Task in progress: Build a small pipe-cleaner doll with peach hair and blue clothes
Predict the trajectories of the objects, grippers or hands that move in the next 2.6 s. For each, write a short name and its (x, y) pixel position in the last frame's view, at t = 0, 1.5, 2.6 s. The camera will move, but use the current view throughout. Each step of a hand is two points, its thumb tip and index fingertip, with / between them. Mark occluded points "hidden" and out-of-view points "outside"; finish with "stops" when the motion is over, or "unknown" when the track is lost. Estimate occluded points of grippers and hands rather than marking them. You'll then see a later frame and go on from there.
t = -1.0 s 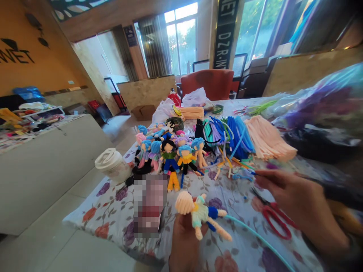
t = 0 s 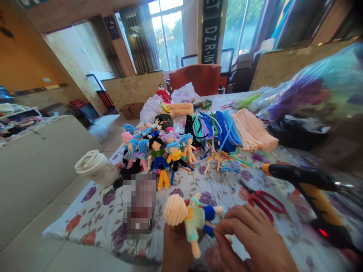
peach-haired pipe-cleaner doll: (194, 216) (195, 209) (200, 210)
short blue pipe-cleaner piece: (210, 230) (208, 226) (211, 222)
left hand: (205, 219)/(193, 202) (207, 219)/(199, 214) (214, 224)/(204, 217)
right hand: (225, 229)/(222, 239) (224, 233)/(212, 231) (213, 221)/(217, 231)

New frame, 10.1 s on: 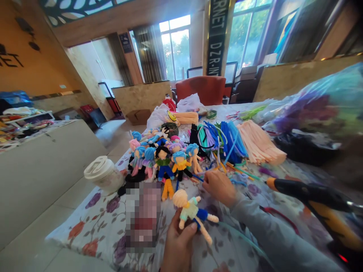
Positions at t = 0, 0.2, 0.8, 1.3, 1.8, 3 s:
peach-haired pipe-cleaner doll: (191, 208) (195, 208) (194, 206) (201, 202) (207, 207) (207, 207)
long mint pipe cleaner: (242, 237) (242, 237) (242, 237) (242, 237) (242, 237) (224, 243)
blue pipe-cleaner length: (199, 178) (210, 179) (227, 199) (215, 198) (214, 198) (178, 204)
left hand: (194, 223)/(189, 204) (199, 223)/(193, 205) (200, 217)/(193, 204) (210, 218)/(207, 201) (195, 228)/(191, 224) (172, 207)/(169, 213)
right hand: (203, 180)/(205, 181) (219, 185)/(219, 187) (236, 205)/(227, 201) (219, 205)/(219, 209) (221, 202)/(219, 205) (255, 255)/(254, 266)

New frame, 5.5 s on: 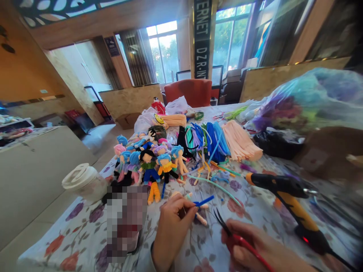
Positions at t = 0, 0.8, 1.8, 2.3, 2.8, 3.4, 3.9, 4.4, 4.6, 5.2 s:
red-handled scissors: (237, 240) (223, 229) (232, 221) (218, 186) (209, 187) (217, 190) (217, 208) (219, 195) stops
blue pipe-cleaner length: (204, 201) (208, 204) (214, 197) (180, 183) (183, 188) (204, 195) (197, 190) (195, 186) (180, 181) hidden
left hand: (196, 206)/(199, 214) (197, 210)/(199, 207) (206, 203)/(211, 213) (179, 183)/(177, 190) (186, 190)/(183, 195) (201, 198)/(201, 200) (194, 191)/(194, 198) (194, 188)/(192, 193) (179, 181)/(177, 187) (189, 212)/(184, 219)
right hand: (232, 258)/(229, 254) (208, 234)/(208, 231) (215, 218)/(222, 224) (216, 185)/(211, 183) (207, 190)/(204, 185) (212, 199)/(204, 188) (202, 207)/(207, 215) unknown

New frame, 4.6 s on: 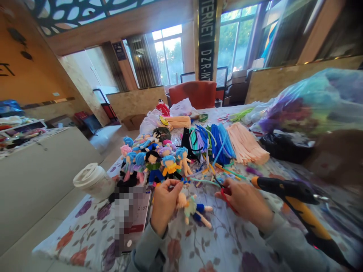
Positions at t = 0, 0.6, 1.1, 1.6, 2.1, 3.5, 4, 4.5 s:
peach-haired pipe-cleaner doll: (191, 207) (191, 207) (191, 207) (190, 207) (190, 210) (185, 220) stops
left hand: (184, 183)/(182, 188) (193, 213)/(189, 220) (192, 190)/(197, 195) (178, 199)/(174, 193) (187, 208)/(179, 200) (188, 223)/(189, 220) unknown
right hand: (217, 194)/(224, 194) (212, 205)/(208, 208) (219, 187)/(220, 196) (214, 227)/(214, 237) (210, 230)/(207, 236) (211, 228)/(211, 235) stops

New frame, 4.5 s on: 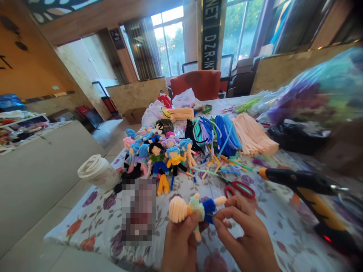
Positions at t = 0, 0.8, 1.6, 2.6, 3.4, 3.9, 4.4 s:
peach-haired pipe-cleaner doll: (195, 209) (191, 208) (195, 209) (192, 208) (192, 206) (172, 199) (174, 200)
left hand: (198, 212)/(198, 210) (201, 213)/(196, 198) (203, 215)/(200, 201) (203, 214)/(202, 205) (201, 211)/(198, 200) (179, 205)/(176, 201) (182, 205)/(176, 199)
right hand: (218, 216)/(219, 224) (217, 218)/(216, 220) (210, 221)/(208, 226) (209, 213)/(210, 224) (208, 212)/(207, 221) unknown

